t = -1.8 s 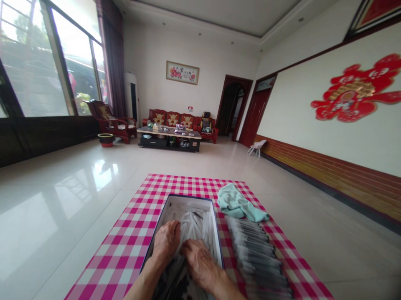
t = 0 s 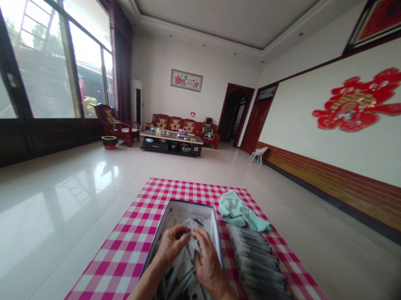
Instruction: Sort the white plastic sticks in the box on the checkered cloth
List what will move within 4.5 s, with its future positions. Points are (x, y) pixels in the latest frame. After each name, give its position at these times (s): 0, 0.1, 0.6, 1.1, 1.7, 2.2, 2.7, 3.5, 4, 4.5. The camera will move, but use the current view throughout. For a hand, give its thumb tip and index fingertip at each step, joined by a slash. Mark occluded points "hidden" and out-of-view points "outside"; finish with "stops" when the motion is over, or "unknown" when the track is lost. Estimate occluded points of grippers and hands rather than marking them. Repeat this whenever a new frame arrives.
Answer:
translucent white pen barrel: (188, 232) (186, 231) (172, 221) (172, 220) (180, 229) (176, 236) (174, 241) (172, 252) stops
thin black pen refill: hidden hidden hidden (186, 247) (210, 232) (209, 235) (201, 236) (192, 243) hidden hidden
left hand: (189, 233)/(191, 233) (189, 230)/(189, 229) (173, 217)/(178, 215) (175, 220)/(178, 218) (184, 231)/(190, 225) (189, 236)/(194, 230) (193, 238)/(194, 244) (185, 248)/(192, 237) (181, 246)/(186, 234) (185, 248)/(189, 240)
right hand: (202, 254)/(192, 234) (200, 254)/(191, 234) (193, 274)/(183, 273) (196, 256)/(188, 252) (210, 236)/(206, 230) (211, 235)/(203, 234) (209, 230)/(205, 225) (195, 246)/(191, 244) (200, 293)/(194, 288) (197, 251)/(194, 249)

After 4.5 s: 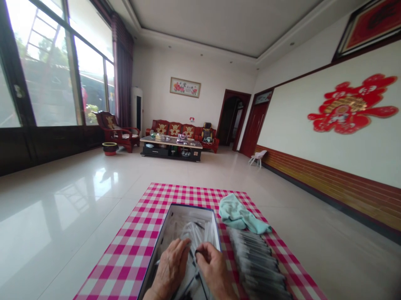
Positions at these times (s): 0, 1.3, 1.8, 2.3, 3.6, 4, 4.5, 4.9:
left hand: (187, 249)/(190, 242) (191, 254)/(196, 250) (192, 255)/(197, 255) (192, 257)/(196, 260) (192, 257)/(195, 261) (192, 259)/(196, 263) (188, 251)/(194, 247) (186, 250)/(190, 241)
right hand: (198, 252)/(195, 251) (198, 251)/(195, 252) (203, 245)/(199, 257) (200, 247)/(198, 261) (197, 251)/(197, 262) (200, 250)/(200, 266) (200, 275)/(198, 281) unknown

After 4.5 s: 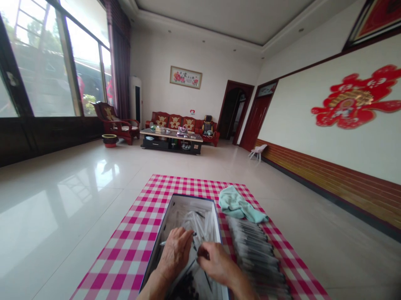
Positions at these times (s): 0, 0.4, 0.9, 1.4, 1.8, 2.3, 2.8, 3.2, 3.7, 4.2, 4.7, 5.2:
translucent white pen barrel: (177, 239) (179, 234) (191, 232) (194, 230) (198, 232) (194, 228) (193, 230) (193, 231) stops
left hand: (190, 237)/(196, 234) (188, 236)/(192, 228) (189, 237)/(195, 232) (187, 234)/(188, 236) (187, 240)/(194, 230) (185, 236)/(189, 226) (186, 235)/(190, 228) (189, 236)/(191, 231) (190, 235)/(194, 233) (192, 237)/(193, 244) (195, 236)/(194, 251) (194, 236)/(193, 248)

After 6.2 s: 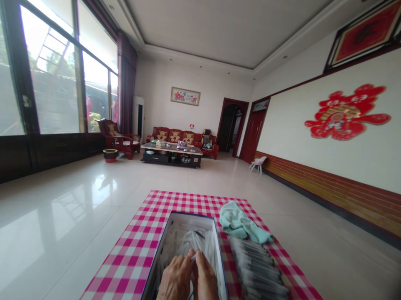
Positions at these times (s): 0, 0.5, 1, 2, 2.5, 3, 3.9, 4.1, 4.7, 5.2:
translucent white pen barrel: (193, 257) (198, 249) (247, 227) hidden hidden hidden hidden hidden hidden hidden
translucent white pen barrel: hidden hidden hidden hidden hidden (170, 245) (175, 249) (174, 248) (176, 253) (177, 255)
thin black pen refill: hidden hidden hidden hidden hidden hidden hidden (189, 295) (210, 245) (204, 242)
left hand: (189, 263)/(196, 252) (190, 262)/(192, 255) (192, 263)/(192, 252) (180, 257)/(185, 253) (178, 257)/(183, 253) (171, 248)/(173, 236) (178, 253)/(179, 240) (177, 252)/(178, 238) (180, 254)/(182, 244) (182, 258)/(184, 247)
right hand: (200, 252)/(193, 249) (207, 244)/(202, 240) (245, 233)/(241, 223) (225, 265)/(214, 265) unknown

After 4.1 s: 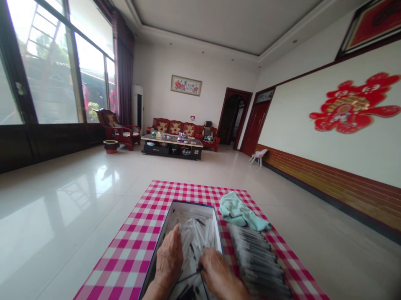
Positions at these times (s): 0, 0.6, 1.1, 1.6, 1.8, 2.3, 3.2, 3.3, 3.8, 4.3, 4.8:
translucent white pen barrel: (176, 233) (178, 238) (179, 240) (179, 245) (180, 244) (178, 245) (180, 245) (181, 246) (181, 252) (178, 260) (178, 263)
thin black pen refill: (190, 275) (211, 231) (205, 228) (204, 230) (194, 236) hidden hidden hidden hidden hidden hidden
left hand: (179, 237)/(180, 225) (182, 239)/(183, 230) (183, 242)/(186, 233) (186, 244)/(192, 237) (190, 243)/(193, 238) (186, 242)/(188, 235) (190, 245)/(193, 240) (191, 246)/(194, 243) (194, 249)/(198, 250) (190, 257)/(196, 250) (193, 258)/(197, 254)
right hand: (207, 272)/(199, 270) (219, 227)/(214, 226) (219, 222)/(215, 222) (215, 223)/(211, 224) (197, 235)/(193, 235) (204, 286)/(197, 280) (200, 241)/(196, 238) (201, 240)/(197, 237) (202, 241)/(198, 240) (201, 252)/(196, 248) (201, 250)/(198, 258)

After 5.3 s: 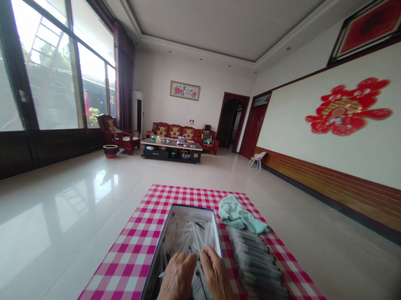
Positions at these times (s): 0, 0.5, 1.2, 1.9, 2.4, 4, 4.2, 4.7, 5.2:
translucent white pen barrel: (178, 266) (178, 267) (179, 266) (179, 267) (188, 248) (182, 236) (184, 242) (195, 251) (200, 251)
left hand: (193, 261)/(197, 260) (192, 262)/(197, 260) (192, 263)/(197, 263) (193, 263)/(197, 266) (185, 250)/(185, 258) (177, 248)/(179, 243) (180, 249)/(183, 245) (191, 258)/(194, 257) (193, 261)/(196, 263)
right hand: (203, 255)/(198, 260) (204, 251)/(201, 263) (202, 253)/(201, 264) (202, 252)/(201, 268) (209, 245)/(205, 263) unknown

